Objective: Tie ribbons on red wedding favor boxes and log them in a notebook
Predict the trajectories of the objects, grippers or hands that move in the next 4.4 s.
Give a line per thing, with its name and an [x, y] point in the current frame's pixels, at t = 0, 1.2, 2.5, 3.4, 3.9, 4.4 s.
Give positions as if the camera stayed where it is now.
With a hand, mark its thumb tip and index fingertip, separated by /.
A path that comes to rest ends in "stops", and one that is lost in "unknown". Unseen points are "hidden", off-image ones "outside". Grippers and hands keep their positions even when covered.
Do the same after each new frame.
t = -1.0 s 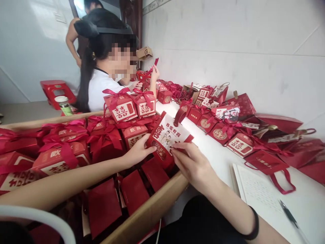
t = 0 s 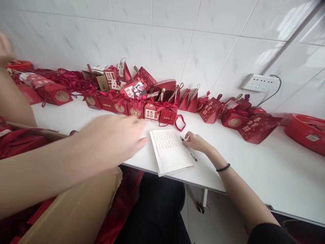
black and clear pen: [189, 149] [187, 136] [187, 139] [204, 133] [187, 141] [187, 141]
right hand: [184, 142]/[185, 140] [169, 144]/[174, 146] [171, 147]/[177, 150] [197, 129]/[197, 127] [212, 123]/[211, 121] [266, 119]/[278, 116]

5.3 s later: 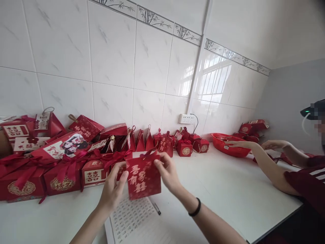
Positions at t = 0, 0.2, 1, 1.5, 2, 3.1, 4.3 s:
red favor box with gold characters and ribbon loop: [143, 177] [132, 195] [134, 199] [136, 202] [137, 202] [138, 203] [150, 199]
left hand: [129, 169]/[131, 167] [130, 170]/[130, 174] [135, 173]/[139, 170] [139, 175]/[132, 162] [139, 176]/[142, 173] [136, 181]/[142, 170] [146, 174]/[146, 182]
right hand: [157, 160]/[156, 162] [143, 177]/[141, 178] [141, 182]/[143, 172] [142, 182]/[143, 178] [143, 181]/[144, 177] [145, 179]/[144, 182] [151, 180]/[149, 180]

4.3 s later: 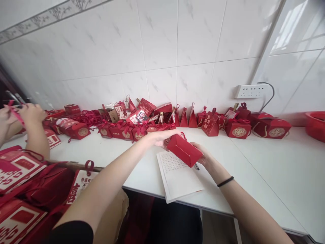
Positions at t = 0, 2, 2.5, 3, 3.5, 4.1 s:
black and clear pen: [196, 166] hidden [192, 148] [189, 150] [179, 154] [188, 163]
red favor box with gold characters and ribbon loop: [184, 150] outside outside [42, 240] hidden hidden
left hand: [182, 135]/[182, 140] outside/[29, 226] unknown

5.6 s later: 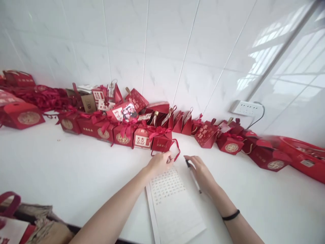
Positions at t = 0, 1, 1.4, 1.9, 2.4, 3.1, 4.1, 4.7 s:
black and clear pen: [193, 176] [194, 183] stops
red favor box with gold characters and ribbon loop: [206, 134] [205, 133] [192, 146] [176, 168] [177, 173] [178, 173] [177, 170] [178, 173]
left hand: [172, 160]/[172, 162] [171, 160]/[170, 164] [170, 149]/[167, 143] [179, 152]/[174, 146] [182, 159]/[183, 153] [182, 158]/[189, 154] [184, 157]/[186, 152] [181, 158]/[188, 154]
right hand: [190, 163]/[184, 158] [213, 129]/[212, 131] [212, 142]/[208, 141] [190, 160]/[193, 151] [189, 161]/[189, 160] [188, 159]/[188, 160] [188, 157]/[187, 157] [189, 160]/[188, 160]

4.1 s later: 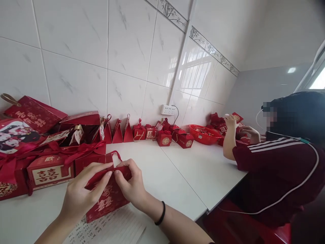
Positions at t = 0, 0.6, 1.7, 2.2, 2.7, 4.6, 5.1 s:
black and clear pen: [125, 197] [125, 197] [125, 197] [130, 196] [125, 189] hidden [114, 208]
red favor box with gold characters and ribbon loop: [106, 195] [105, 199] [117, 184] [79, 138] [92, 191] hidden hidden
left hand: [109, 175]/[111, 167] [107, 177]/[114, 169] [107, 190]/[110, 174] [49, 135]/[57, 136] [41, 185]/[54, 186] unknown
right hand: [116, 172]/[116, 172] [117, 174]/[117, 175] [130, 163]/[129, 163] [122, 184]/[123, 179] [129, 177]/[119, 178] unknown

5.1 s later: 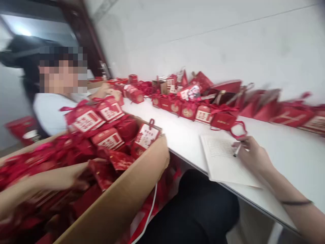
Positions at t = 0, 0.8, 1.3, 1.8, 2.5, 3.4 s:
black and clear pen: [238, 148] [247, 145] [251, 153] [254, 155] [256, 154] [257, 150]
right hand: [235, 143]/[240, 143] [225, 143]/[229, 151] [223, 148]/[232, 154] [223, 150]/[230, 156] [225, 150]/[232, 155] [255, 137]/[246, 133]

